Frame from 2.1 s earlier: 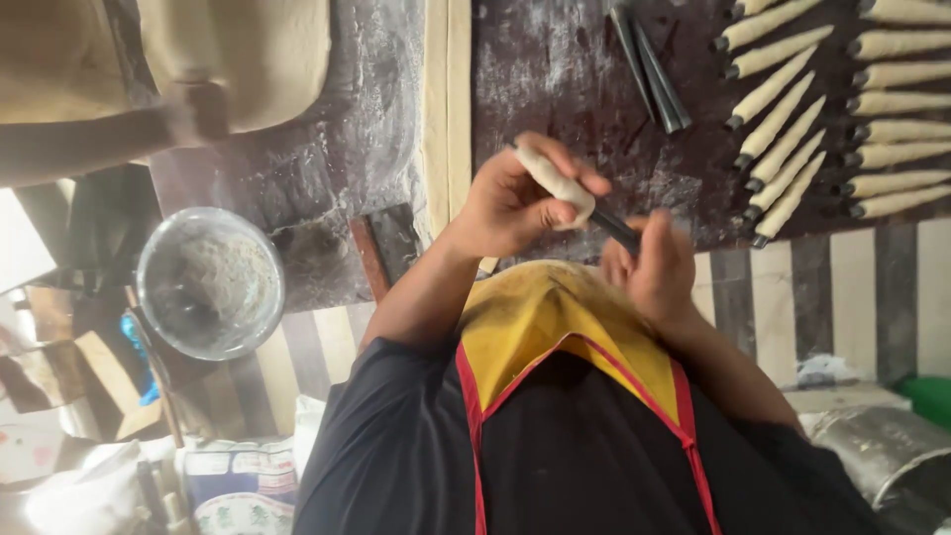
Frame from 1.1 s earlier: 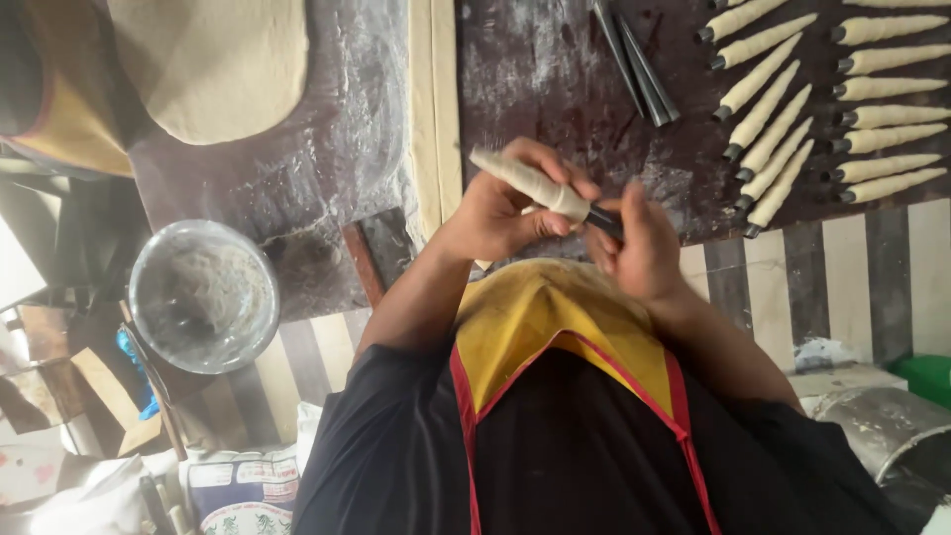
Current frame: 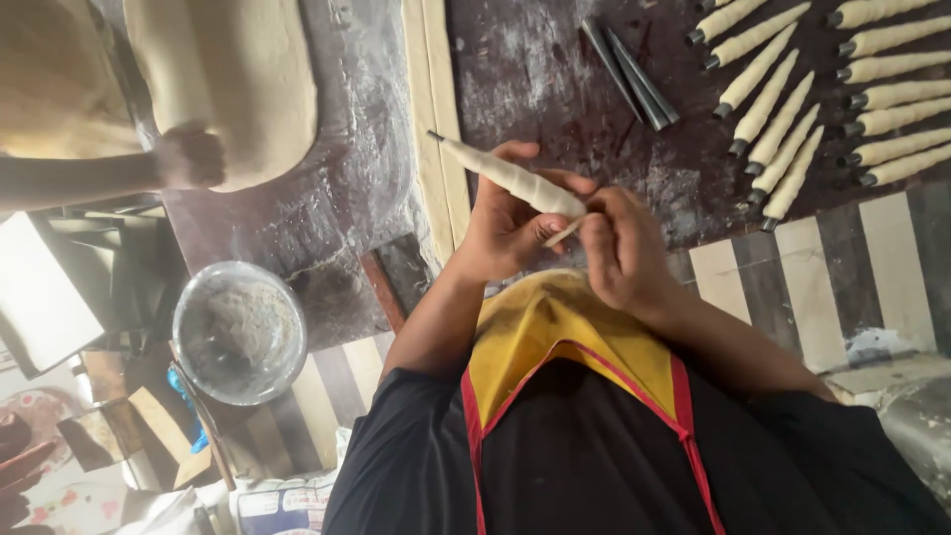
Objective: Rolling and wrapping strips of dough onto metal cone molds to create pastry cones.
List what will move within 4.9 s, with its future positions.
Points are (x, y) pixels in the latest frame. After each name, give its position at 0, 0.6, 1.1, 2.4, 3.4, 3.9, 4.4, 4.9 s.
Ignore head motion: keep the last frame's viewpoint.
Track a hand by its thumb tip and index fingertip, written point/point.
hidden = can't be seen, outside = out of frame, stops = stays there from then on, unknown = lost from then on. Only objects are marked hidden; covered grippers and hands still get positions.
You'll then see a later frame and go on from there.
dough-wrapped metal cone mold: (517, 180) (524, 172) (543, 174) (651, 176) (628, 57) hidden hidden hidden
dark metal cone mold: (637, 83) (637, 83) (637, 83) (637, 83) (637, 83) (584, 61) (616, 14) (607, 105)
short dough strip: hidden hidden hidden (500, 173) (500, 173) (500, 173) (500, 173) (522, 167)
left hand: (558, 223)/(531, 149) (558, 204)/(532, 135) (563, 213)/(554, 143) (619, 249)/(606, 198) (576, 116)/(562, 91) unknown
right hand: (599, 210)/(580, 222) (584, 215)/(593, 199) (601, 197)/(572, 250) (625, 217)/(642, 180) (601, 91)/(619, 49) (583, 98)/(598, 57) (626, 76)/(645, 51) (610, 130)/(615, 108)

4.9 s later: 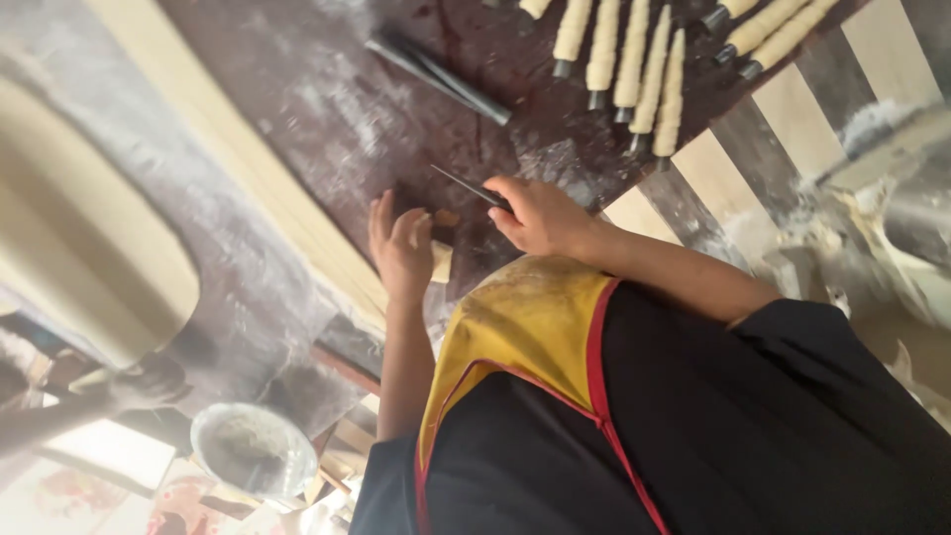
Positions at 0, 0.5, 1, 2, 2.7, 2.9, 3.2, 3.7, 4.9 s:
dark metal cone mold: (478, 192) (492, 208) (504, 308) (538, 313) (472, 316) (451, 328) (449, 317) (451, 313) (485, 294)
short dough strip: (437, 259) (429, 268) (444, 385) (450, 370) (391, 366) (401, 351) (397, 370) (412, 336) (409, 371)
left hand: (419, 216)/(410, 204) (410, 260)/(394, 238) (436, 373)/(426, 375) (458, 351)/(447, 324) (375, 368)/(367, 343) (376, 382)/(360, 356) (378, 374)/(362, 348) (381, 351)/(364, 329) (407, 360)/(396, 334)
right hand: (494, 210)/(491, 180) (518, 250)/(501, 215) (526, 350)/(488, 316) (544, 349)/(528, 327) (538, 340)/(534, 318) (537, 302)/(515, 316) (537, 293)/(553, 325) (520, 322)/(527, 320) (558, 310)/(559, 300)

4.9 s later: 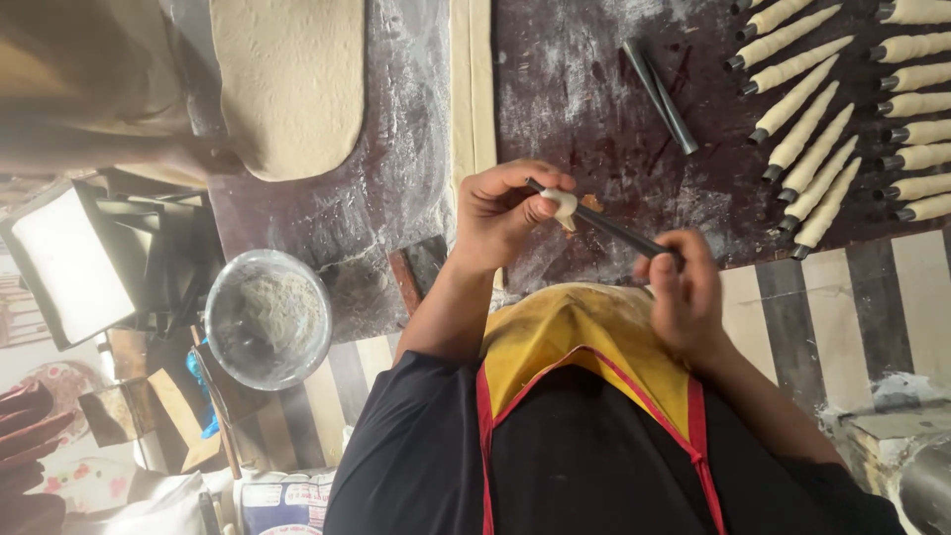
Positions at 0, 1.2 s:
left hand: (550, 211)/(557, 183) (562, 204)/(581, 180)

